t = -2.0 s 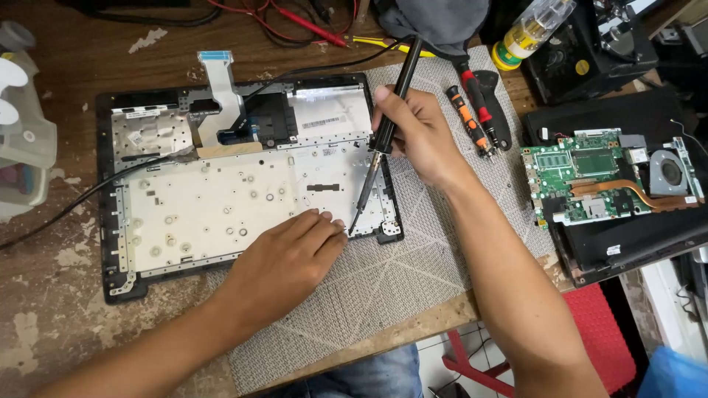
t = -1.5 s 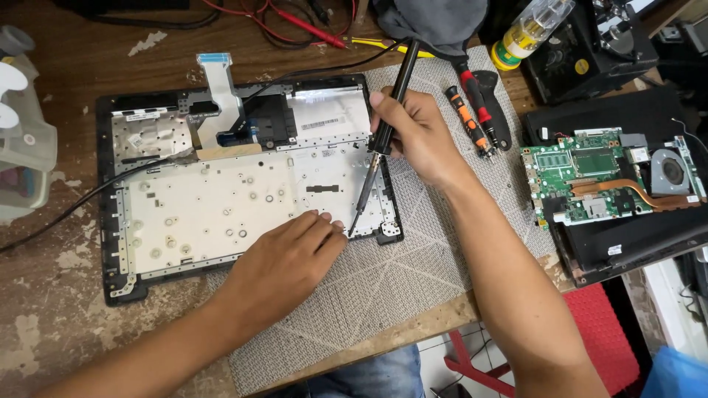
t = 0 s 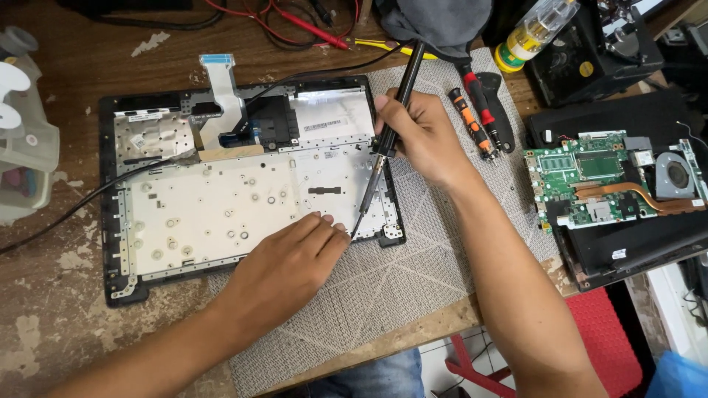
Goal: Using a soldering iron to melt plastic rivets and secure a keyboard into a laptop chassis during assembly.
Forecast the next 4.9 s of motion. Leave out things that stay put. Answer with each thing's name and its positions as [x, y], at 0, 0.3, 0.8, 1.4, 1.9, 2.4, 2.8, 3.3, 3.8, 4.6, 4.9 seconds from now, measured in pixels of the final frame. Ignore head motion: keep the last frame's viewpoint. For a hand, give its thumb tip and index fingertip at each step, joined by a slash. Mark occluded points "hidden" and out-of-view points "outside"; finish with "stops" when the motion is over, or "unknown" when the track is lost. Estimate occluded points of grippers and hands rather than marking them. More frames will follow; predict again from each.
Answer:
black soldering iron: [388, 133] [391, 132] [400, 127] [415, 119] [419, 116] [420, 118] [423, 116] [412, 128] [417, 123] [412, 124] [402, 128]
left hand: [310, 255]/[340, 238] [312, 259]/[340, 241] [297, 249]/[344, 242] [301, 254]/[347, 245] [313, 252]/[344, 240] [317, 250]/[345, 240] [355, 255]/[362, 236] [358, 264]/[360, 254] [372, 268]/[387, 242] [346, 257]/[384, 236] [341, 255]/[381, 236]
right hand: [379, 103]/[377, 133] [379, 101]/[377, 134] [385, 96]/[384, 129] [407, 81]/[400, 115] [411, 78]/[405, 115] [413, 76]/[405, 116] [417, 70]/[408, 108] [402, 80]/[396, 121] [414, 73]/[400, 115] [407, 81]/[397, 120] [398, 85]/[389, 124]

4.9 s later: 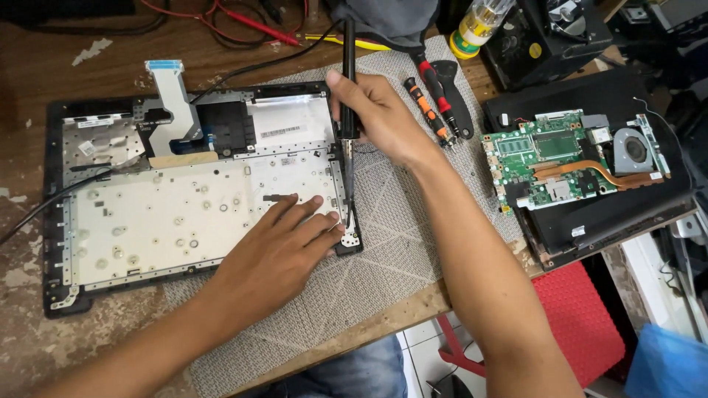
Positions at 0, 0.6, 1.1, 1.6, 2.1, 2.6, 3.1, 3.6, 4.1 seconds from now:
black soldering iron: [348, 119] [346, 121] [346, 122] [345, 122] [347, 122] [348, 121] [350, 122] [354, 120] [363, 110]
right hand: [337, 75]/[337, 116] [332, 77]/[336, 117] [329, 78]/[335, 118] [328, 80]/[337, 118] [330, 81]/[338, 118] [332, 81]/[341, 120] [332, 84]/[342, 120] [337, 82]/[343, 119] [349, 62]/[348, 109]

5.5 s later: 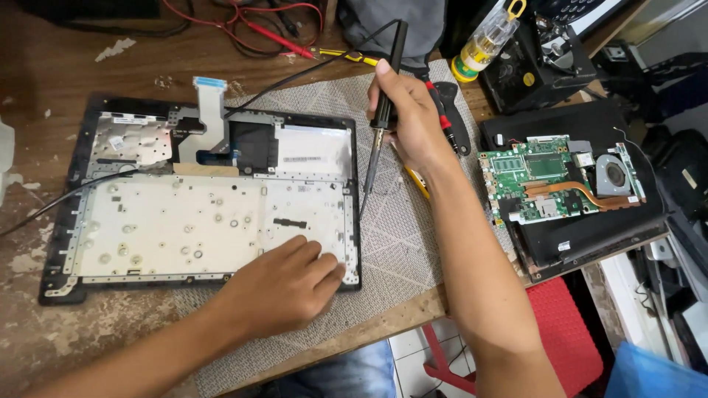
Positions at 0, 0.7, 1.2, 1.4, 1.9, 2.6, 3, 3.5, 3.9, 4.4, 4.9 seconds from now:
black soldering iron: [383, 114] [378, 112] [375, 114] [372, 116] [379, 108] [381, 108] [372, 114] [275, 139] [226, 183] [227, 194] [211, 214]
left hand: [326, 284]/[336, 268] [345, 268]/[347, 226] [344, 272]/[343, 230] [352, 294]/[343, 230] [348, 305]/[346, 229] [358, 289]/[344, 221] [284, 283]/[267, 229] [145, 332]/[105, 301] [141, 344]/[128, 310] [133, 343]/[123, 321] [127, 353]/[134, 316]
right hand: [382, 65]/[371, 108] [379, 68]/[366, 108] [374, 67]/[365, 109] [369, 70]/[359, 112] [381, 62]/[369, 104] [387, 57]/[371, 96] [389, 53]/[371, 98] [297, 98]/[275, 121] [223, 138]/[218, 166] [229, 150]/[224, 176] [218, 183]/[216, 202]

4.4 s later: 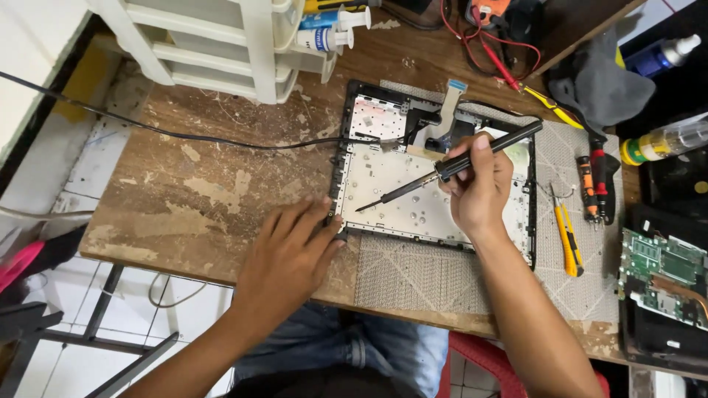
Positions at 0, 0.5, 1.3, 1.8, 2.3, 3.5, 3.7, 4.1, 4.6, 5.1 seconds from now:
black soldering iron: [451, 167] [443, 177] [432, 181] [433, 179] [431, 179] [434, 200] [437, 200] [490, 179] [478, 168] [461, 169]
left hand: [343, 241]/[341, 222] [321, 246]/[339, 223] [336, 243]/[339, 222] [336, 242]/[339, 222] [333, 246]/[338, 226] [337, 244]/[339, 227] [337, 243]/[339, 225] [319, 242]/[338, 226] [336, 248]/[339, 241] [361, 252]/[349, 202]
right hand: [483, 138]/[451, 153] [474, 158]/[445, 169] [459, 162]/[432, 171] [456, 162]/[432, 171] [454, 162]/[431, 172] [450, 188]/[434, 194] [453, 187]/[437, 193] [514, 159]/[495, 173] [513, 149]/[482, 157] [492, 156]/[466, 163]

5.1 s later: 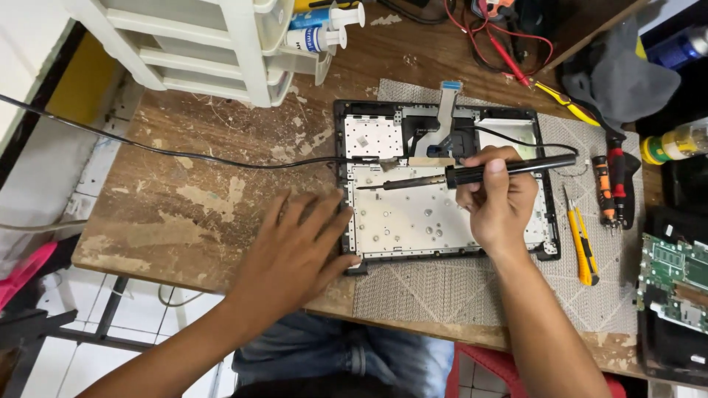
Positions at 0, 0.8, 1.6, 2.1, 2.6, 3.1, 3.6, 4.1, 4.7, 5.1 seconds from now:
black soldering iron: [465, 176] [480, 169] [488, 164] [490, 168] [476, 166] [463, 173] [464, 181] [455, 183] stops
left hand: [358, 263]/[346, 210] [365, 258]/[347, 212] [353, 253]/[352, 194] [333, 164]/[343, 140] [341, 155]/[336, 154] [347, 182]/[344, 174] [340, 184]/[339, 176] [344, 187]/[341, 183] [336, 187]/[337, 184] [343, 188]/[341, 183]
right hand: [498, 162]/[471, 169] [516, 157]/[487, 164] [532, 148]/[492, 157] [532, 150]/[494, 157] [517, 149]/[480, 156] [505, 156]/[472, 163] [504, 162]/[473, 171] [488, 168]/[459, 176] [491, 167]/[463, 173] [483, 169]/[457, 176]

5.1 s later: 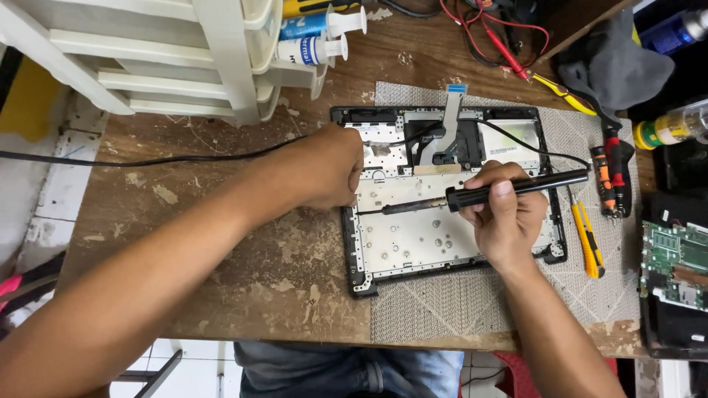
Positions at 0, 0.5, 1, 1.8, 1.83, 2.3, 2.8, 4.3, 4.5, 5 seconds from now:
black soldering iron: [469, 197] [494, 196] [523, 195] [507, 187] [509, 187] [548, 190] [550, 180] [512, 180] [509, 182] [503, 181]
laptop chassis with keyboard backplate: [447, 196] [447, 196] [451, 197] [450, 208] [452, 208] [463, 212] [465, 201] [462, 209] stops
left hand: [350, 207]/[347, 202] [351, 198]/[329, 187] [358, 151]/[344, 147] [327, 162]/[332, 138] [329, 164]/[332, 139] [377, 161]/[355, 121] [370, 188]/[360, 125] [375, 198]/[352, 132] stops
right hand: [503, 181]/[471, 187] [542, 167]/[499, 180] [576, 159]/[525, 177] [556, 155]/[509, 171] [558, 154]/[510, 170] [614, 152]/[560, 169] [619, 157]/[569, 165] [553, 167]/[521, 176] [547, 167]/[520, 175] [542, 169]/[510, 176]

